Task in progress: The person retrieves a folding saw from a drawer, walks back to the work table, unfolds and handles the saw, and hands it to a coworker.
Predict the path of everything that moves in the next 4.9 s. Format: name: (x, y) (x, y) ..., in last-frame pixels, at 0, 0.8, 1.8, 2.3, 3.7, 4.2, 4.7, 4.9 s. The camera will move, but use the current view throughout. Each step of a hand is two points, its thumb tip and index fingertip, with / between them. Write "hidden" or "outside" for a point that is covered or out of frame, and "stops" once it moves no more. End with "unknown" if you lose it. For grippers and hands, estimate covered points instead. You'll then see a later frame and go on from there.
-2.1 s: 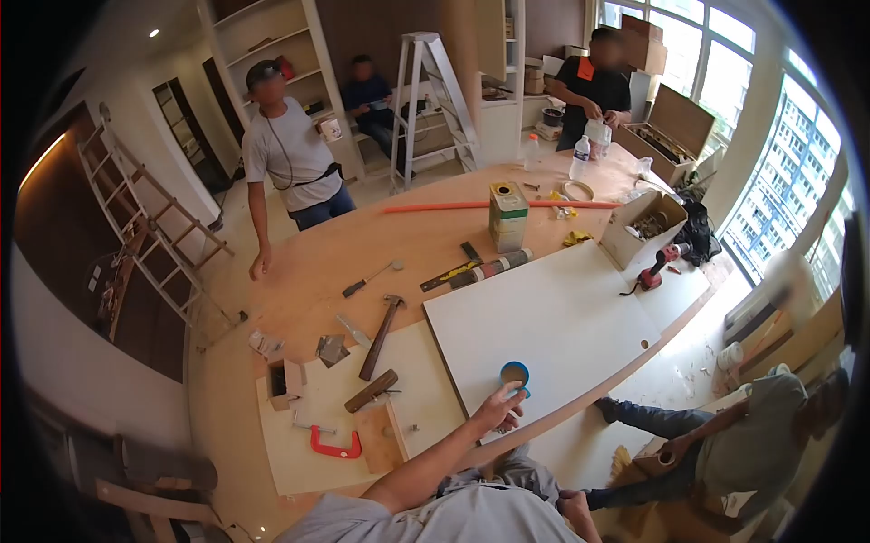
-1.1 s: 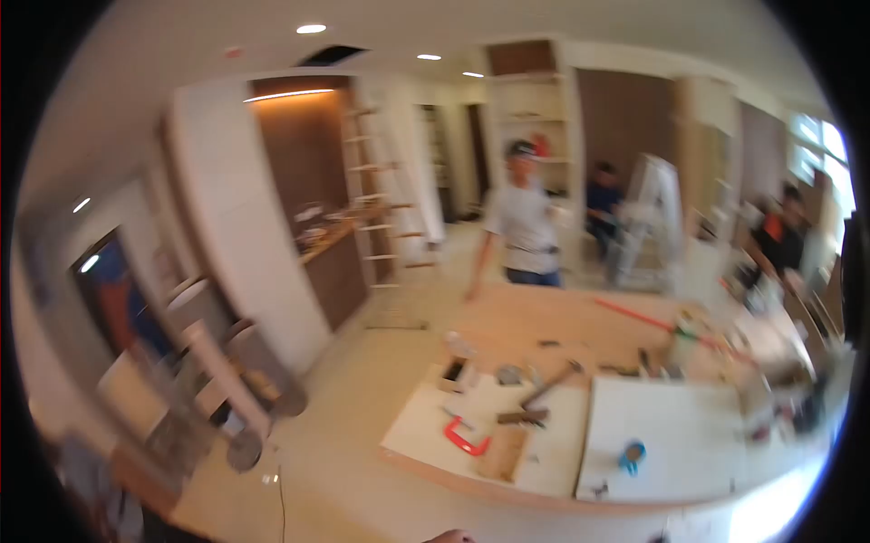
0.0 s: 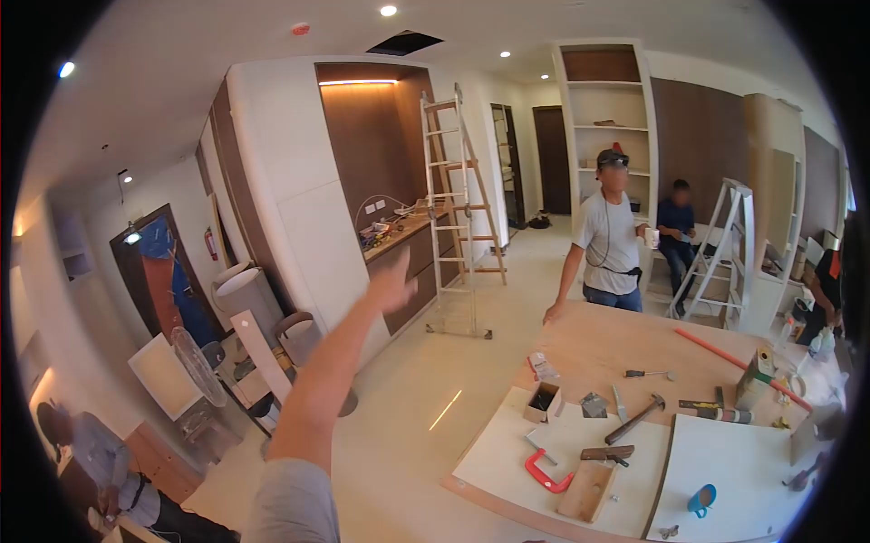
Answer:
left hand: (409, 258)/(399, 220) (425, 162)/(417, 145) (402, 126)/(391, 104) (687, 283)/(680, 246) unknown
right hand: outside (440, 516)/(440, 517) outside unknown

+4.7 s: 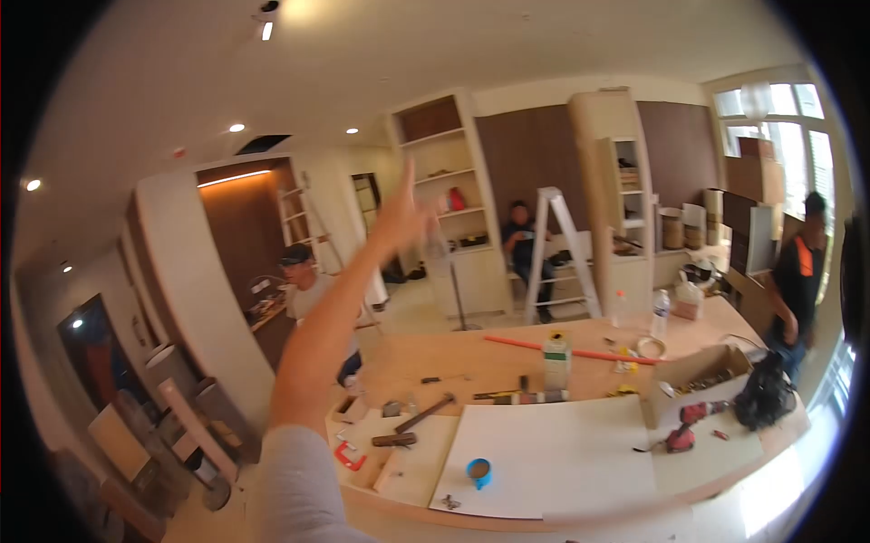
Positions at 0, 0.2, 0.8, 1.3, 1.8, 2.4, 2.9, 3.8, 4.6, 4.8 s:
left hand: (419, 173)/(382, 131) (327, 111)/(310, 89) (428, 410)/(497, 403) (400, 378)/(433, 386) (385, 345)/(413, 351) (384, 344)/(406, 347) (390, 361)/(408, 365) (419, 413)/(434, 417) (387, 305)/(391, 300) (395, 318)/(397, 310)
right hand: outside/(569, 534) (563, 525)/(563, 513) (463, 415)/(465, 411) (369, 316)/(384, 303) (346, 275)/(362, 263) (372, 288)/(381, 290) (397, 380)/(404, 378) (427, 429)/(430, 420) (433, 493)/(440, 496) (430, 493)/(436, 494)

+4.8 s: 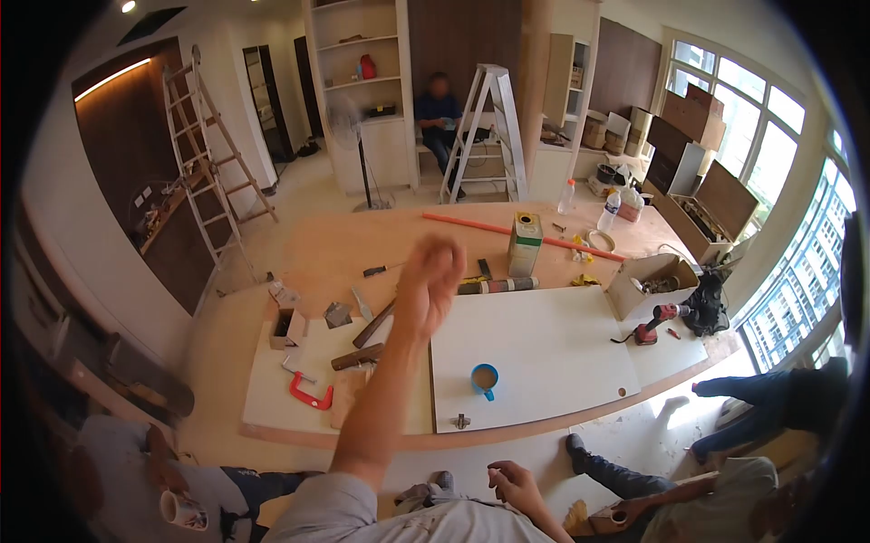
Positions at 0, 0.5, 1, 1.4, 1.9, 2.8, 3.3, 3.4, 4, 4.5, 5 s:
left hand: (440, 255)/(438, 239) (534, 355)/(533, 333) (503, 371)/(507, 359) (529, 454)/(532, 459) (475, 492)/(475, 485) (471, 415)/(495, 399) (455, 461)/(454, 460) (438, 486)/(433, 485) (365, 513)/(368, 511) (273, 466)/(274, 467) (253, 488)/(252, 487)
right hand: (493, 469)/(492, 465) (581, 393)/(553, 355) (569, 363)/(521, 361) (577, 468)/(544, 457) (583, 405)/(562, 357) (437, 437)/(445, 416) (407, 437)/(407, 425) (433, 479)/(431, 472) (400, 492)/(404, 492) (363, 484)/(368, 483) (320, 447)/(326, 448)

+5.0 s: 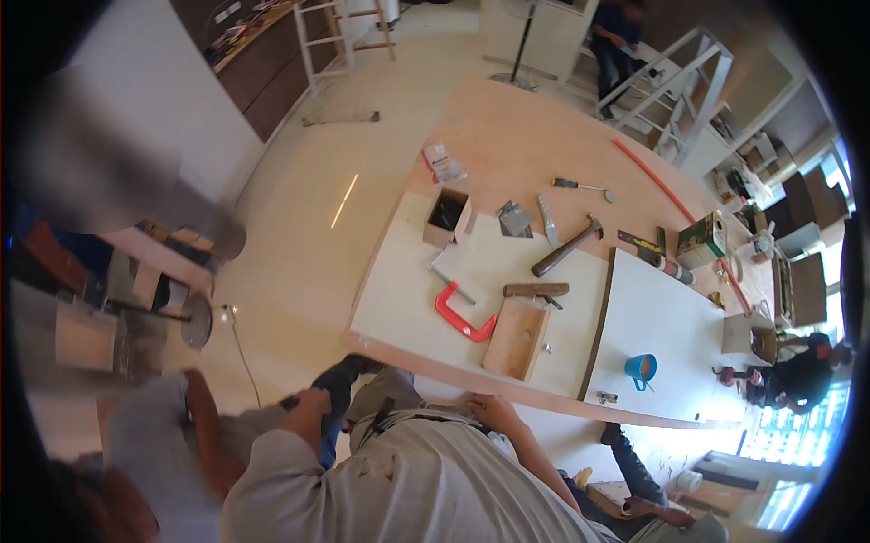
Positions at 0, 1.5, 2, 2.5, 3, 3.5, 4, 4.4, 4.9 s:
left hand: (325, 402)/(321, 396) (316, 235)/(316, 239) (357, 156)/(355, 158) (322, 131)/(319, 135) (388, 43)/(386, 47) (379, 30)/(377, 35) outside outside outside
right hand: (469, 400)/(470, 398) (356, 295)/(362, 297) (355, 203)/(360, 212) (402, 94)/(407, 101) (424, 41)/(426, 46) (446, 0)/(449, 4) (457, 16)/(461, 18) outside outside

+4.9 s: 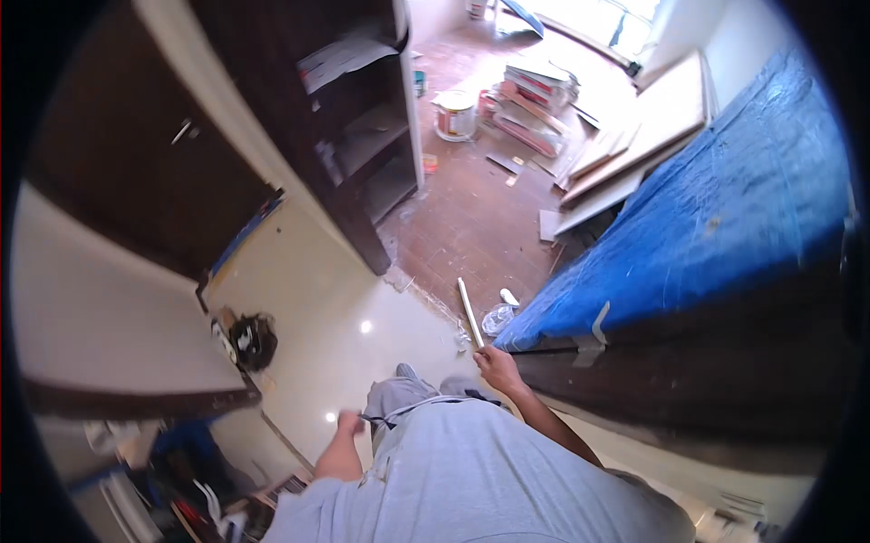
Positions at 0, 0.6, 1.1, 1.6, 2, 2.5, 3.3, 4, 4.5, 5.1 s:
black folding saw: hidden hidden hidden hidden hidden hidden (400, 110) (396, 111) (416, 71) (514, 92)
white wooden drawer: hidden hidden (380, 122) (380, 122) (371, 118) (376, 108) (393, 104) (393, 107) (387, 100) (391, 111)
left hand: (363, 408)/(362, 413) (427, 163)/(425, 168) (445, 102)/(441, 107) (396, 96)/(387, 101) (383, 101)/(370, 107) (395, 88)/(387, 92) (400, 109)/(402, 111) (393, 106)/(392, 114) (407, 70)/(414, 72) (519, 97)/(514, 98)
right hand: (475, 352)/(480, 349) (526, 181)/(529, 187) (541, 131)/(541, 136) (536, 85)/(538, 89) (467, 52)/(469, 55) (406, 68)/(408, 71) (401, 81)/(407, 81) (401, 82)/(408, 82) (414, 73)/(413, 75) (418, 53)/(415, 55)

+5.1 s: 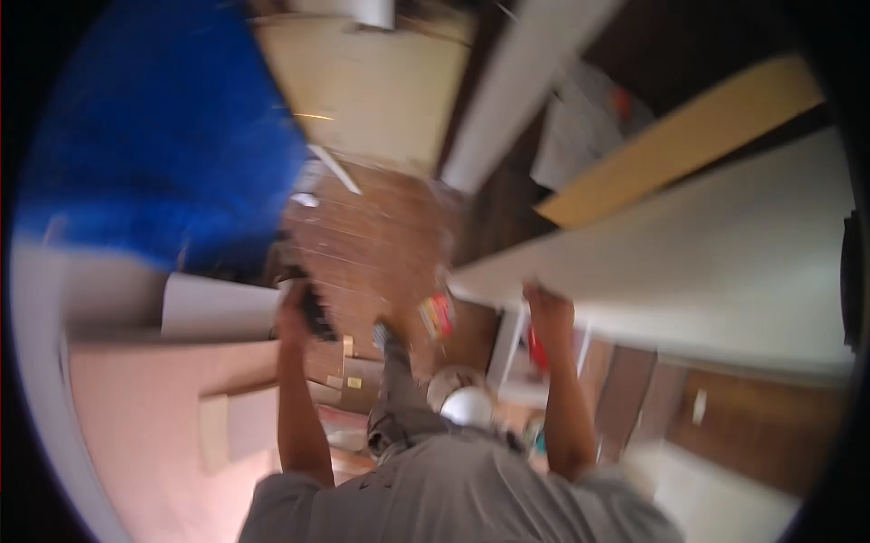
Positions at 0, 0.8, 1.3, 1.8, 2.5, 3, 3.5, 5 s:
black folding saw: (311, 304) (283, 238) (296, 152) (294, 24) outside outside (193, 34) (65, 148)
left hand: (296, 282)/(308, 288) (281, 229)/(292, 236) (291, 142)/(301, 145) (292, 19)/(301, 20) outside (218, 32)/(222, 36) (171, 38)/(172, 44) (166, 94)/(169, 94)
right hand: (521, 292)/(525, 293) (527, 293)/(534, 307) (401, 215)/(403, 224) (298, 35)/(300, 41) outside outside (200, 28)/(201, 29) (69, 143)/(70, 145)

